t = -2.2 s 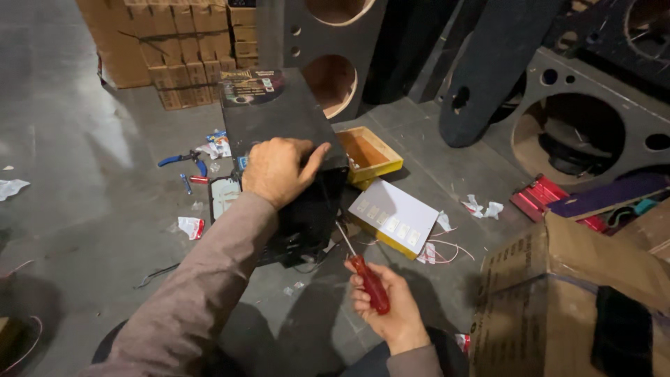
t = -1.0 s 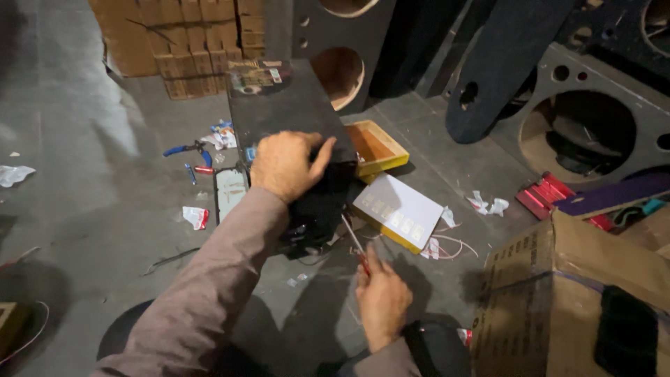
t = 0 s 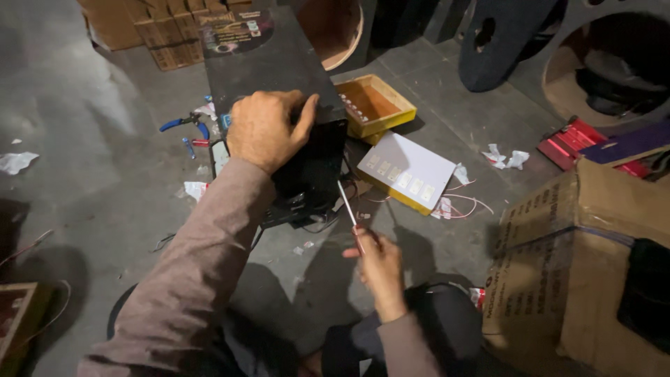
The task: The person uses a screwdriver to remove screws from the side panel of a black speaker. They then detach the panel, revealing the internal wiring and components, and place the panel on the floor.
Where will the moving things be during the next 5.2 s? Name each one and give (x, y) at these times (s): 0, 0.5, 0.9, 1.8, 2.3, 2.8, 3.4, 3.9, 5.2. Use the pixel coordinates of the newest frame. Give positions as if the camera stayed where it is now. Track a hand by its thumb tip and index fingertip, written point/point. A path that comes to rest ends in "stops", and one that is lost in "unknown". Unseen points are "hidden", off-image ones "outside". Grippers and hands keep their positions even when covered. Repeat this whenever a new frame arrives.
red-handled screwdriver: (355, 224) (359, 226) (357, 226) (355, 241) (345, 256) (367, 246) (363, 128) (376, 136) (429, 147)
dark translucent notched panel: (309, 162) (309, 162) (309, 162) (309, 162) (309, 162) (309, 162) (281, 160) (291, 167) (286, 222)
left hand: (316, 101)/(299, 115) (319, 101)/(299, 116) (319, 98)/(303, 112) (320, 189)/(324, 206) (331, 210)/(332, 220) (240, 167)/(220, 147) (223, 162)/(215, 148) (230, 184)/(223, 167) (169, 270)/(170, 275)
right hand: (361, 234)/(354, 235) (355, 241)/(368, 222) (351, 243)/(366, 223) (361, 252)/(360, 244) (350, 269)/(348, 259) (351, 252)/(358, 253) (333, 139)/(343, 125) (343, 149)/(352, 133) (404, 157)/(411, 148)

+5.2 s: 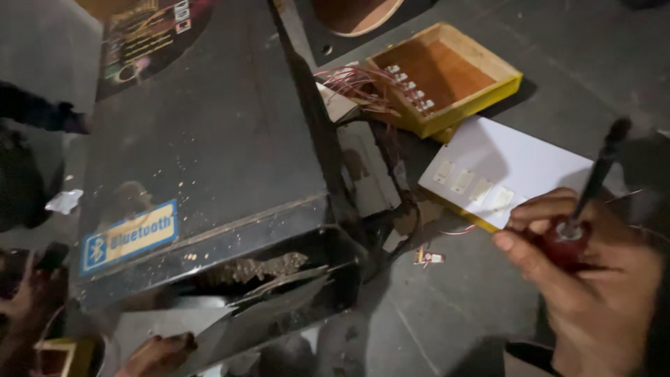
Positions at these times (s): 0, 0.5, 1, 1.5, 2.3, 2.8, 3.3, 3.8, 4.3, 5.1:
red-handled screwdriver: (572, 225) (563, 219) (466, 247) (414, 275) outside outside outside outside (385, 362) outside
dark translucent notched panel: (304, 298) (306, 288) (311, 291) (316, 284) (268, 281) (272, 280) (273, 279) (272, 284) (289, 287) (294, 299)
left hand: (187, 331)/(192, 332) (180, 336)/(175, 325) (202, 366)/(181, 352) (193, 359)/(185, 343) outside/(159, 373) outside/(163, 374) outside/(166, 375) outside outside outside
right hand: (502, 240)/(522, 221) (502, 229)/(520, 211) (414, 266)/(418, 240) (422, 287)/(419, 247) outside outside outside outside outside/(386, 376) outside

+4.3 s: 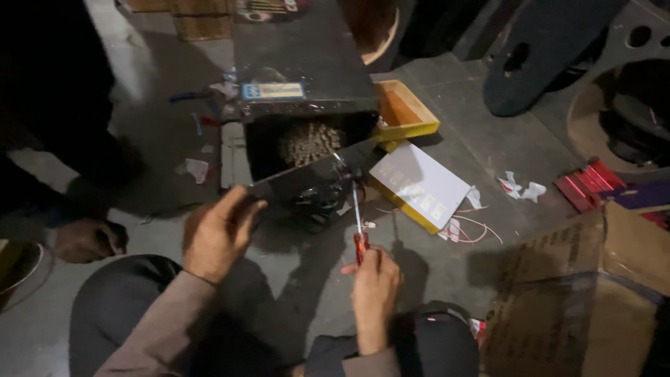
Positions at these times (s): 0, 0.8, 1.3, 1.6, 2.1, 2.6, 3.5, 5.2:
red-handled screwdriver: (360, 237) (363, 234) (362, 236) (360, 242) (309, 269) (266, 291) hidden hidden
dark translucent notched panel: (314, 176) (317, 184) (316, 189) (317, 193) (326, 254) (311, 259) (317, 248) hidden
left hand: (262, 205)/(248, 201) (258, 219)/(257, 203) (259, 220)/(259, 205) (258, 222)/(260, 206) (278, 232)/(277, 222) (268, 241)/(260, 235) (279, 253)/(274, 256) (321, 208)/(334, 187)
right hand: (371, 248)/(360, 244) (359, 252)/(374, 234) (358, 252)/(373, 234) (367, 251)/(361, 242) (368, 255)/(372, 241) (363, 254)/(364, 247) (353, 284)/(353, 256) (316, 185)/(314, 149)

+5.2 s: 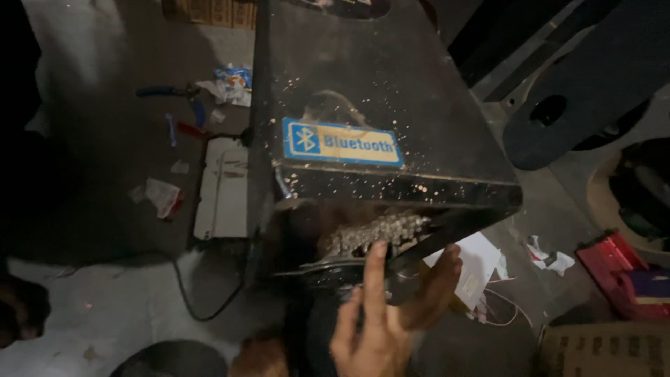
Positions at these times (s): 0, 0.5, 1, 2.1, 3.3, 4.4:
left hand: (350, 306)/(366, 267) (239, 333)/(237, 323) (234, 337)/(232, 335) (559, 332)/(496, 270) (542, 255)/(540, 207) (550, 255)/(571, 213)
right hand: (363, 294)/(379, 249) (481, 321)/(489, 287) (567, 341)/(570, 312) (478, 238)/(470, 225) (487, 244)/(494, 230) (473, 239)/(479, 224)

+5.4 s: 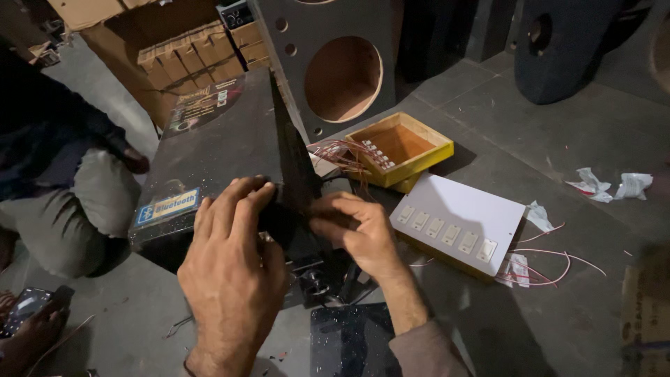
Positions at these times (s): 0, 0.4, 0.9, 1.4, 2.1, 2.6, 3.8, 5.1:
left hand: (261, 240)/(265, 185) (263, 240)/(266, 185) (259, 242)/(264, 184) (256, 244)/(266, 188) (252, 254)/(259, 189) (251, 252)/(259, 194) (243, 242)/(261, 199) (256, 242)/(261, 200)
right hand: (314, 228)/(308, 210) (308, 221)/(306, 211) (310, 217)/(306, 203) (318, 233)/(304, 215) (314, 254)/(306, 216) (302, 250)/(304, 217) (312, 248)/(303, 224) (309, 251)/(306, 227)

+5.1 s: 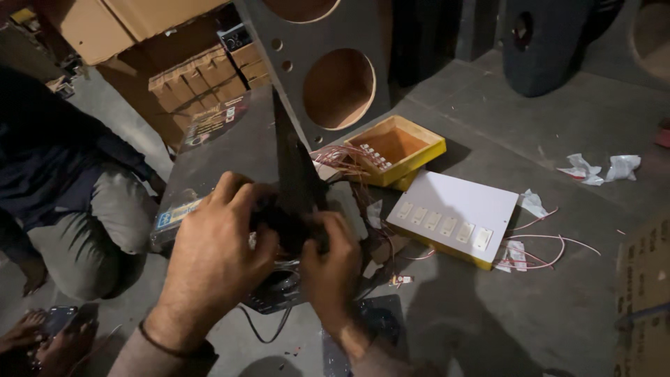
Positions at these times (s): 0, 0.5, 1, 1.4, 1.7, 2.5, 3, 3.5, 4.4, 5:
left hand: (267, 229)/(269, 193) (268, 232)/(269, 191) (273, 215)/(279, 195) (272, 213)/(275, 192) (272, 206)/(274, 194) (271, 208)/(257, 190) (163, 241)/(171, 191) (152, 245)/(157, 200) (221, 301)/(226, 303) (324, 335)/(325, 332)
right hand: (315, 240)/(311, 219) (318, 245)/(316, 224) (308, 251)/(311, 221) (313, 252)/(311, 222) (309, 248)/(310, 219) (308, 228)/(315, 217) (261, 202)/(260, 159) (249, 202)/(254, 164) (384, 352)/(392, 290) (413, 309)/(426, 299)

